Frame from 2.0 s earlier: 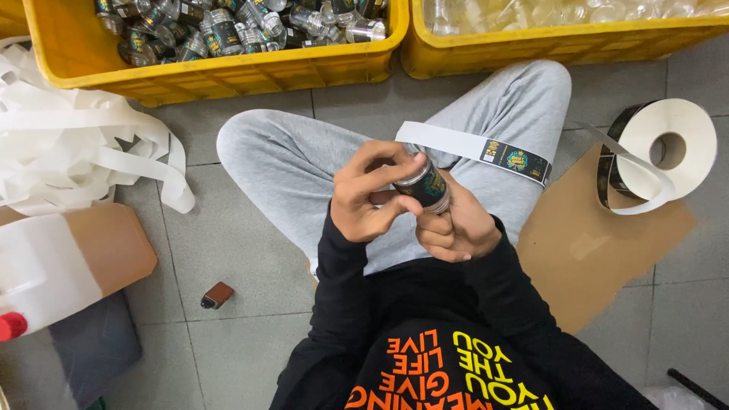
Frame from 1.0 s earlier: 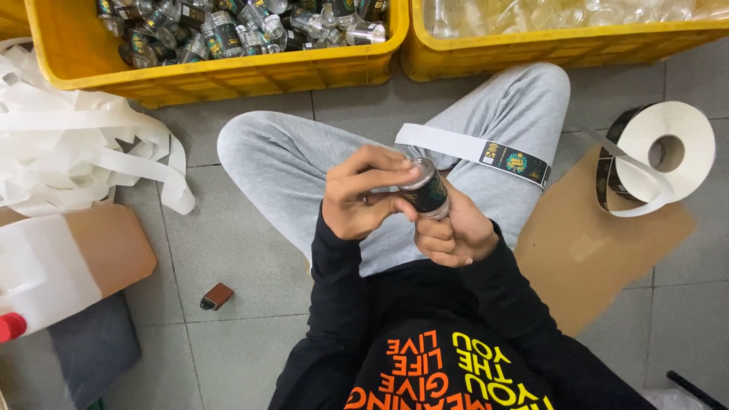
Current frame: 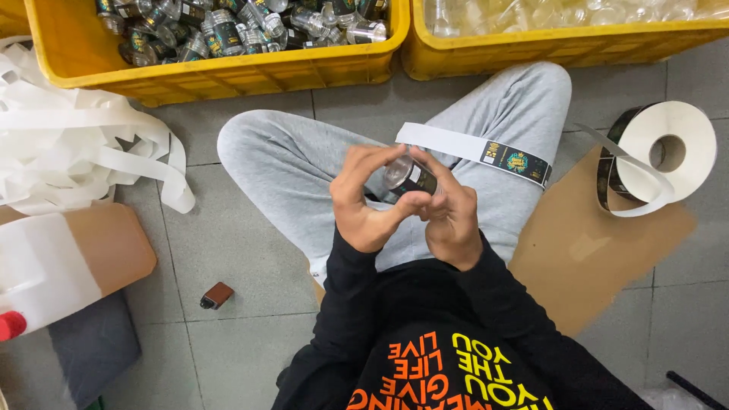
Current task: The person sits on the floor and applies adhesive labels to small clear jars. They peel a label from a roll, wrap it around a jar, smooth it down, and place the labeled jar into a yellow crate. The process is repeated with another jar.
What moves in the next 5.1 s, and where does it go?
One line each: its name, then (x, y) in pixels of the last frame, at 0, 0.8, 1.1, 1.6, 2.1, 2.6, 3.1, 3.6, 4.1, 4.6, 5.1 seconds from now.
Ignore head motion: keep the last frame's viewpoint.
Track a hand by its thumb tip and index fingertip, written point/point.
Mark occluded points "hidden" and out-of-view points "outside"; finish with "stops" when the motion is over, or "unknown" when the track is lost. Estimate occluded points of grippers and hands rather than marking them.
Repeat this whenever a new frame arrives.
small clear jar: (411, 179) (403, 204) (405, 201) (412, 201) (415, 202) (415, 203) (422, 196) (414, 195) (419, 191) (419, 196) (413, 187)
left hand: (436, 198)/(403, 145) (397, 209)/(380, 201) (407, 223)/(381, 177) (411, 213)/(403, 214) (420, 211)/(413, 191) (423, 223)/(416, 174) (423, 224)/(418, 210) (423, 217)/(417, 196) (423, 214)/(412, 228) (427, 209)/(420, 168) (444, 195)/(417, 148)
right hand: (436, 201)/(410, 152) (393, 224)/(401, 180) (397, 222)/(409, 174) (406, 222)/(414, 178) (407, 222)/(422, 176) (405, 223)/(426, 177) (414, 218)/(431, 172) (422, 202)/(437, 171) (419, 209)/(432, 165) (416, 219)/(434, 180) (418, 193)/(431, 183)

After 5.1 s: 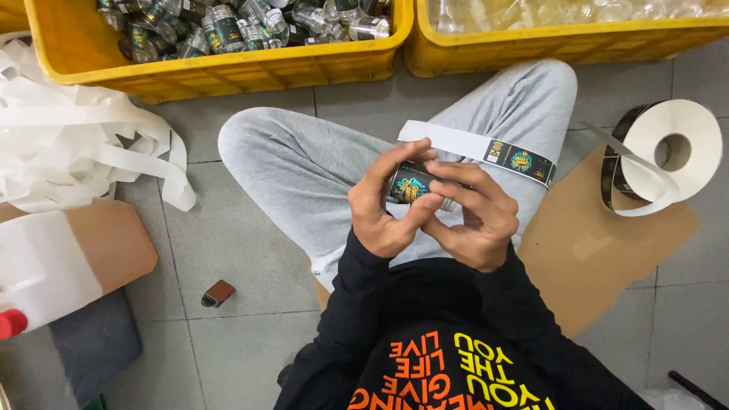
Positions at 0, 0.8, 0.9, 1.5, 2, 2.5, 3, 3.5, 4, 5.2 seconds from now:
small clear jar: (412, 186) (375, 160) (353, 141) hidden hidden hidden hidden hidden hidden hidden
black adhesive label: (519, 161) (519, 161) (519, 161) (519, 161) (507, 158) (495, 165) (507, 164) stops
label backing strip from roll: (465, 142) (465, 142) (465, 142) (465, 142) (459, 142) (455, 156) stops
left hand: (444, 194)/(416, 146) (377, 151)/(370, 138) (317, 118)/(345, 123) (242, 23)/(256, 1) (349, 76)/(342, 68) (395, 123)/(392, 115) (392, 126)/(389, 119) (392, 123)/(389, 118) (394, 123)/(391, 117) (402, 125)/(397, 117)
right hand: (417, 192)/(431, 181) (407, 197)/(448, 147) (407, 196)/(447, 142) (408, 203)/(423, 148) (474, 161)/(504, 123) (460, 171)/(477, 142) (490, 48)/(507, 21) (448, 34)/outside (441, 42)/(450, 8) (413, 194)/(427, 147)

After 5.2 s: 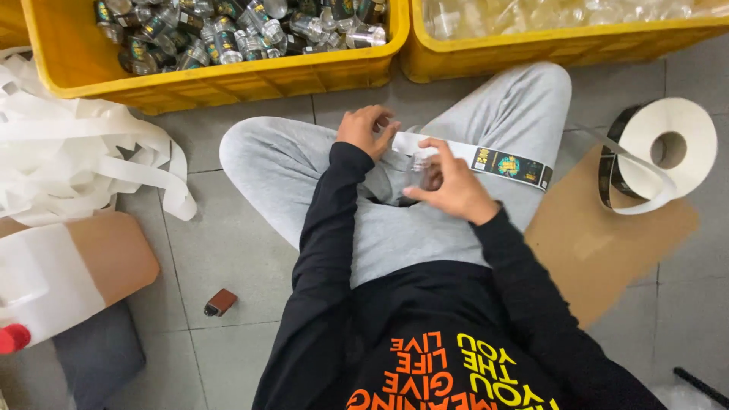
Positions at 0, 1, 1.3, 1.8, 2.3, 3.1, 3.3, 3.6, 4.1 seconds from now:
black adhesive label: (508, 165) (492, 161) (470, 152) (442, 151) (430, 144) stops
label backing strip from roll: (458, 153) (457, 146) (446, 143) (436, 151) (423, 144) stops
left hand: (396, 127)/(391, 118) (405, 136)/(404, 126) (432, 151)/(419, 120) (428, 163)/(420, 128) (401, 132)/(406, 128) (407, 138)/(415, 134) (407, 138)/(415, 135) (404, 136)/(412, 134) (400, 137)/(411, 132)
right hand: (408, 195)/(422, 148) (467, 166)/(480, 143) (440, 159)/(451, 130) (416, 158)/(425, 128) (404, 157)/(414, 122) (407, 157)/(418, 129) (411, 159)/(419, 134) (407, 161)/(418, 134) (408, 166)/(421, 138)

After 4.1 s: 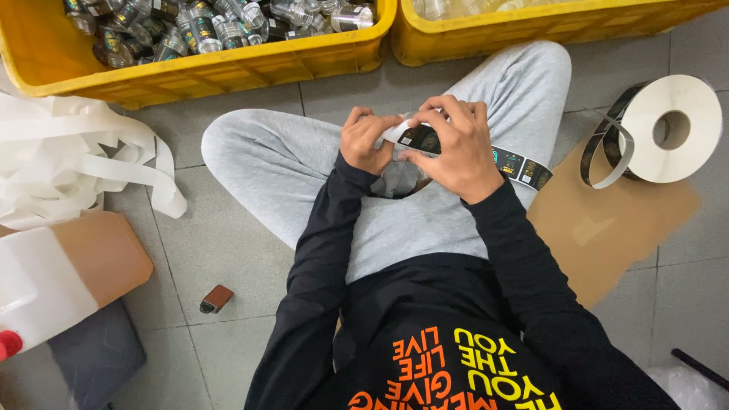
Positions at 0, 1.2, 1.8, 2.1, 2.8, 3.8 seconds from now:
black adhesive label: (423, 138) (480, 145) (493, 125) (507, 114) (446, 125) (407, 142)
label backing strip from roll: (410, 136) (438, 133) (450, 118) (443, 149) (447, 157) (447, 157)
left hand: (392, 124)/(403, 118) (398, 123)/(401, 119) (390, 128)/(396, 116) (385, 127)/(390, 108) (379, 130)/(389, 104) (424, 148)/(404, 120)
right hand: (401, 155)/(413, 125) (458, 136)/(461, 138) (536, 121)/(552, 117) (537, 114)/(552, 106) (483, 124)/(485, 117) (446, 143)/(452, 125)

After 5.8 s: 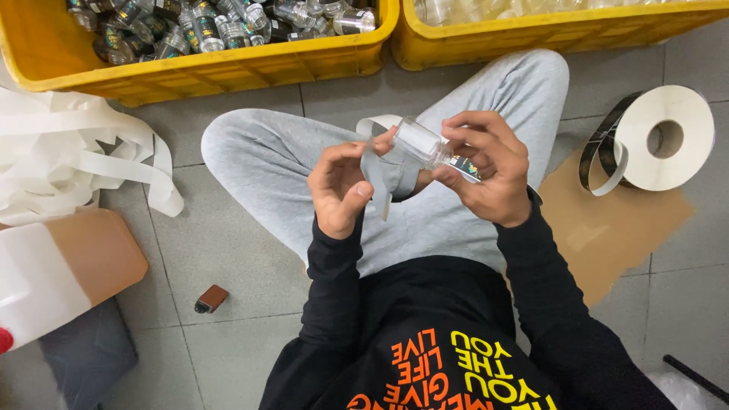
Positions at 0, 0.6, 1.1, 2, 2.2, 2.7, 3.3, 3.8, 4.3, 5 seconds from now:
small clear jar: (421, 143) (426, 180) (439, 202) (445, 214) stops
black adhesive label: (377, 182) (387, 203) (391, 201) (415, 216) (415, 218) stops
left hand: (372, 185)/(366, 152) (382, 206)/(380, 166) (394, 233)/(388, 200) (416, 234)/(422, 223) (422, 242)/(419, 220) (424, 241)/(422, 220) stops
right hand: (427, 168)/(441, 127) (431, 227)/(431, 139) (437, 252)/(441, 165) (441, 268)/(449, 214) (445, 274)/(454, 218) (445, 275)/(458, 217) (445, 277)/(459, 219) (445, 280)/(459, 221) stops

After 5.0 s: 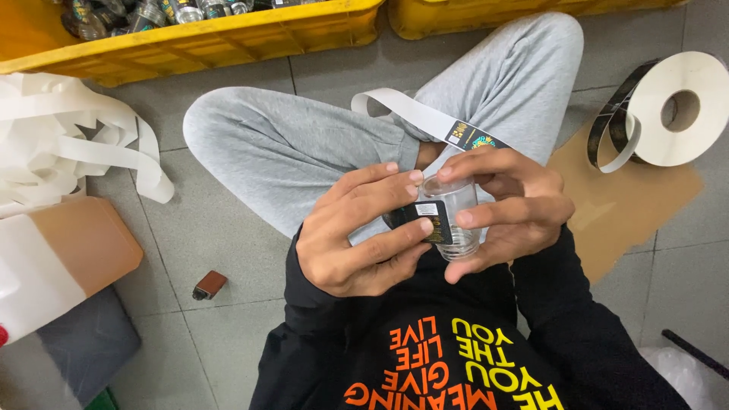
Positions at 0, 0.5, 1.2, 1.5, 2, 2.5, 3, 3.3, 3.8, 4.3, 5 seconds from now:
small clear jar: (451, 216) (451, 218) (454, 219) (448, 218) (454, 216) (452, 218) (450, 217) (447, 214) (453, 209) (455, 206) (452, 198)
black adhesive label: (421, 221) (421, 221) (425, 214) (430, 224) (433, 216) (441, 218) (440, 220) (435, 216) (441, 209) (445, 207) (446, 200)
left hand: (427, 247)/(426, 227) (427, 246)/(426, 226) (450, 226)/(424, 199) (438, 203)/(415, 200) (444, 219)/(418, 197) (438, 208)/(403, 204) (436, 211)/(396, 203) (456, 230)/(405, 204) (459, 224)/(402, 206) (459, 222)/(402, 207) (437, 201)/(396, 209)
right hand: (450, 282)/(464, 222) (447, 283)/(464, 222) (447, 280)/(463, 223) (443, 279)/(464, 218) (462, 278)/(489, 209) (477, 280)/(490, 191) (473, 281)/(485, 193) (471, 278)/(487, 189) (486, 266)/(488, 179) (494, 266)/(490, 167) (505, 246)/(443, 152)

